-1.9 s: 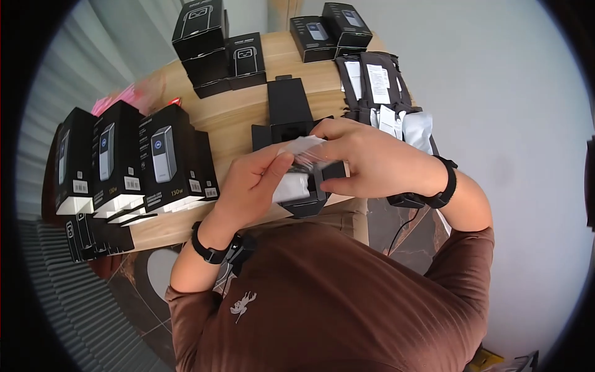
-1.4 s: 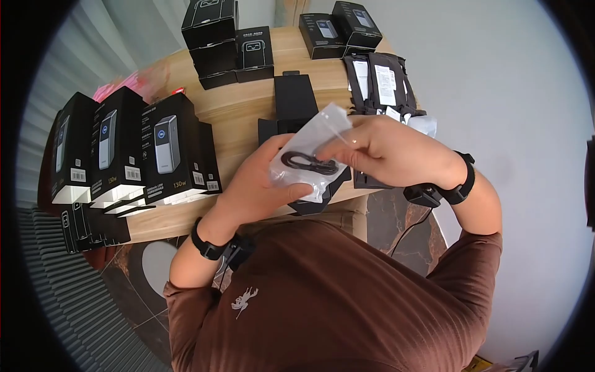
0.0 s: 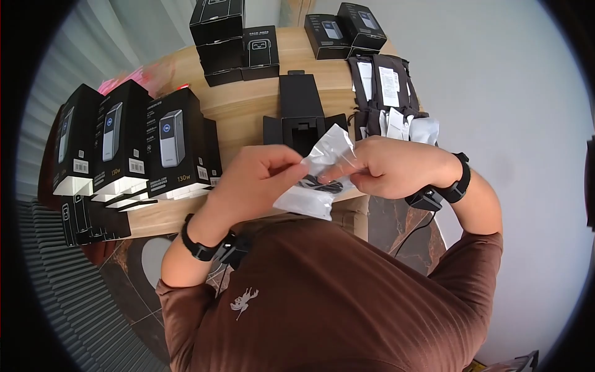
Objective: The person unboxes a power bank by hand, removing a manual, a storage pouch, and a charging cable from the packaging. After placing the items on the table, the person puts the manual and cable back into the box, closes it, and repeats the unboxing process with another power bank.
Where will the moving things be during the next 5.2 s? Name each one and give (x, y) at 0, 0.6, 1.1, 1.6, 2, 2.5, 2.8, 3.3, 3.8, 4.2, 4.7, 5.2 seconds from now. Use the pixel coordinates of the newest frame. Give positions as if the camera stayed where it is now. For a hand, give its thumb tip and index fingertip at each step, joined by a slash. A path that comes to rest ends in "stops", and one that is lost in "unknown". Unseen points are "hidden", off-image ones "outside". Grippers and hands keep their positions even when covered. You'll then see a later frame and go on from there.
translucent plastic bag: (318, 174) (322, 172) (335, 177) (309, 131) (303, 114) (324, 119) (346, 193) (332, 171) (325, 170) (325, 185) (296, 141) (266, 151)
coiled black cable: (321, 183) (315, 188) (312, 180) (309, 173) (305, 155) (319, 165) hidden hidden hidden hidden hidden hidden
left hand: (299, 168)/(301, 169) (306, 163)/(306, 166) (319, 175)/(317, 176) (287, 147)/(298, 138) (283, 146)/(292, 135) (304, 152)/(316, 146) (298, 158)/(324, 146) (305, 153)/(305, 146) (298, 159)/(303, 153) (310, 173)/(321, 167) (299, 151)/(303, 145) (278, 162)/(281, 153)
right hand: (362, 181)/(327, 181) (370, 182)/(311, 182) (370, 191)/(319, 186) (356, 125)/(331, 97) (327, 138)/(323, 139) (335, 154)/(324, 147) (360, 177)/(345, 173) (344, 172)/(331, 132) (348, 178)/(335, 149) (351, 181)/(341, 162) (385, 70)/(394, 64) (389, 82)/(391, 80)

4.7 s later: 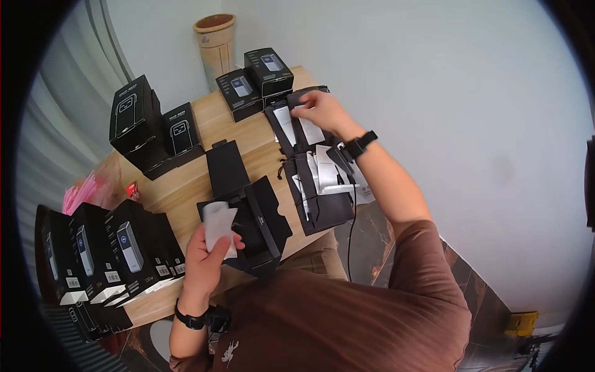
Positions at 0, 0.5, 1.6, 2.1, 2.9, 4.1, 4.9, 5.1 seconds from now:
translucent plastic bag: (220, 227) (201, 241) (211, 243) (247, 268) (224, 259) (182, 252) (177, 258) (177, 257)
white folded paper manual: (311, 128) (316, 114) (244, 228) (235, 230) (233, 227) (196, 273) stops
dark gray drawstring pouch: (304, 119) (304, 119) (304, 119) (304, 119) (304, 119) (257, 144) (225, 217) (227, 222)
left hand: (225, 235)/(228, 227) (214, 247)/(214, 238) (224, 251)/(222, 243) (246, 271)/(248, 257) (236, 261)/(235, 257) (201, 247)/(200, 238) (201, 263)/(197, 257) (199, 262)/(197, 251)
right hand: (293, 114)/(303, 101) (310, 117)/(313, 113) (237, 210)/(229, 193) (249, 227)/(242, 212) (242, 208)/(237, 200) (288, 139)/(290, 134) (237, 184)/(237, 178) (236, 194)/(234, 190)

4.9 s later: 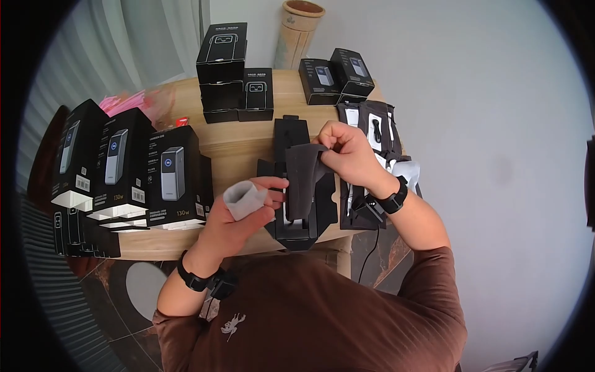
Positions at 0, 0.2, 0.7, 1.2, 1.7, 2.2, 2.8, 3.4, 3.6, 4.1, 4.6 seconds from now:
translucent plastic bag: (244, 199) (245, 198) (238, 199) (289, 212) (350, 184) (322, 251) (322, 239) hidden hidden hidden hidden
dark gray drawstring pouch: (303, 179) (301, 185) (291, 196) (299, 173) (279, 202) (302, 215) (309, 225) (311, 222) (311, 214) (333, 197) (308, 191)
left hand: (270, 213)/(270, 205) (269, 210)/(270, 199) (266, 206)/(265, 204) (287, 209)/(291, 168) (272, 193)/(267, 145) (298, 194)/(290, 177) (320, 206)/(307, 190) (311, 203)/(294, 187) (300, 196)/(285, 182) (318, 212)/(320, 177) (285, 179)/(296, 169)
right hand: (321, 155)/(328, 149) (314, 164)/(318, 159) (303, 173)/(298, 162) (294, 218)/(287, 208) (359, 187)/(378, 160) (340, 251)/(343, 246) (335, 234)/(335, 226) (324, 243)/(331, 227) (327, 242)/(321, 222) (337, 176)/(345, 166) (318, 185)/(306, 176)

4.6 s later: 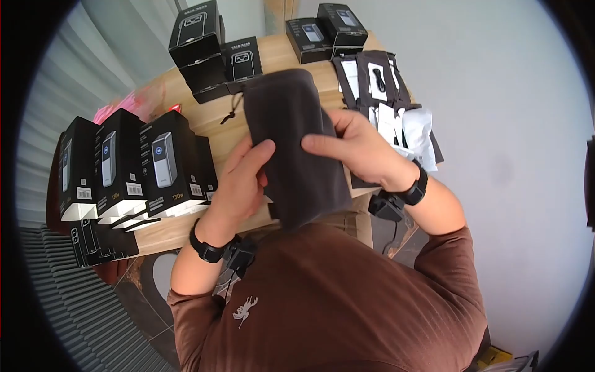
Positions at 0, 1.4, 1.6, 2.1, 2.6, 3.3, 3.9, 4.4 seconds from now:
dark gray drawstring pouch: (296, 149) (298, 151) (294, 146) (302, 172) (293, 153) (293, 148) (294, 161) hidden
black inner box with smiley graphic: (288, 135) (288, 135) (288, 135) (288, 135) (288, 135) (288, 135) (296, 152) (293, 149)
left hand: (270, 140)/(282, 128) (281, 143)/(273, 144) (285, 139)/(273, 148) (293, 156)/(291, 159) (293, 188)/(294, 176) (298, 179)/(300, 163) (264, 184)/(253, 158) (296, 207)/(298, 180)
right hand: (304, 141)/(292, 133) (307, 146)/(312, 128) (295, 151)/(311, 140) (304, 160)/(310, 144) (309, 194)/(300, 168) (313, 206)/(307, 188) (307, 215)/(304, 184) (309, 188)/(307, 175)

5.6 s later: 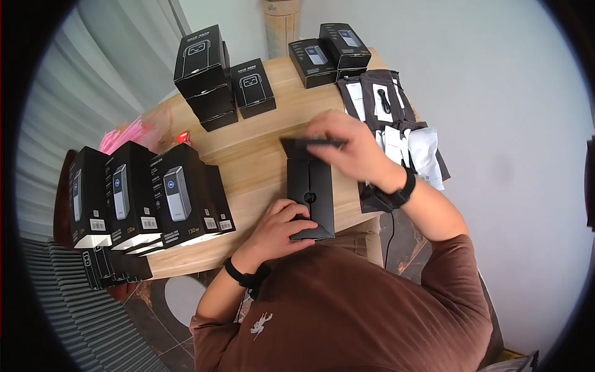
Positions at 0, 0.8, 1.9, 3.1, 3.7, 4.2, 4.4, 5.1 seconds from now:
black inner box with smiley graphic: (311, 189) (306, 187) (304, 186) (305, 182) (358, 166) (367, 233) (372, 237) (363, 216)
black printed 130W box sleeve: (181, 194) (181, 194) (181, 194) (176, 199) (290, 189) (296, 184) (299, 195) (293, 186)
left hand: (309, 241)/(314, 224) (297, 229)/(290, 213) (302, 229)/(301, 222) (186, 242)/(180, 233) (298, 229)/(307, 217) (284, 162)/(272, 148) (274, 164)/(270, 168) (252, 166)/(257, 171)
right hand: (314, 149)/(305, 135) (319, 228)/(312, 208) (322, 227)/(315, 216) (314, 217)/(314, 178) (378, 198)/(377, 168) (393, 264)/(390, 240) (395, 264)/(393, 245) (374, 243)/(376, 229)

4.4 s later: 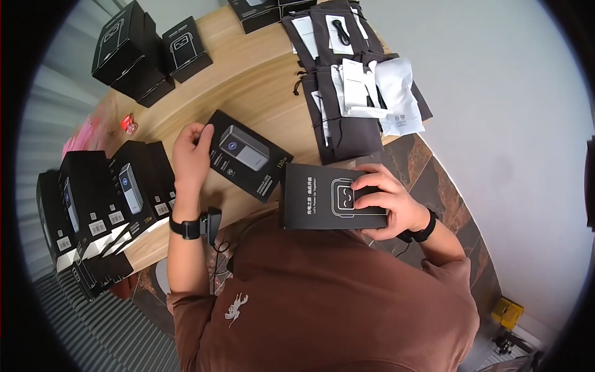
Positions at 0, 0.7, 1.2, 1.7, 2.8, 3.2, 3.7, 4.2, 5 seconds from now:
black inner box with smiley graphic: (333, 196) (322, 170) (316, 179) (303, 176) hidden hidden hidden hidden hidden
black printed 130W box sleeve: (246, 154) (238, 145) (248, 153) (261, 165) (236, 131) outside outside (210, 3) (210, 3)
left hand: (209, 126)/(208, 131) (187, 134)/(195, 138) (207, 139)/(204, 141) (232, 163)/(214, 140) (208, 183)/(200, 154) (223, 195)/(220, 179) (220, 190)/(222, 182) (181, 270)/(182, 272) (95, 270)/(80, 286)
right hand: (365, 229)/(358, 207) (339, 202)/(336, 188) (338, 208)/(330, 191) (289, 213)/(282, 165) (272, 168)/(251, 107) outside (212, 9)/outside (183, 146)/(178, 148) (192, 166)/(187, 166)

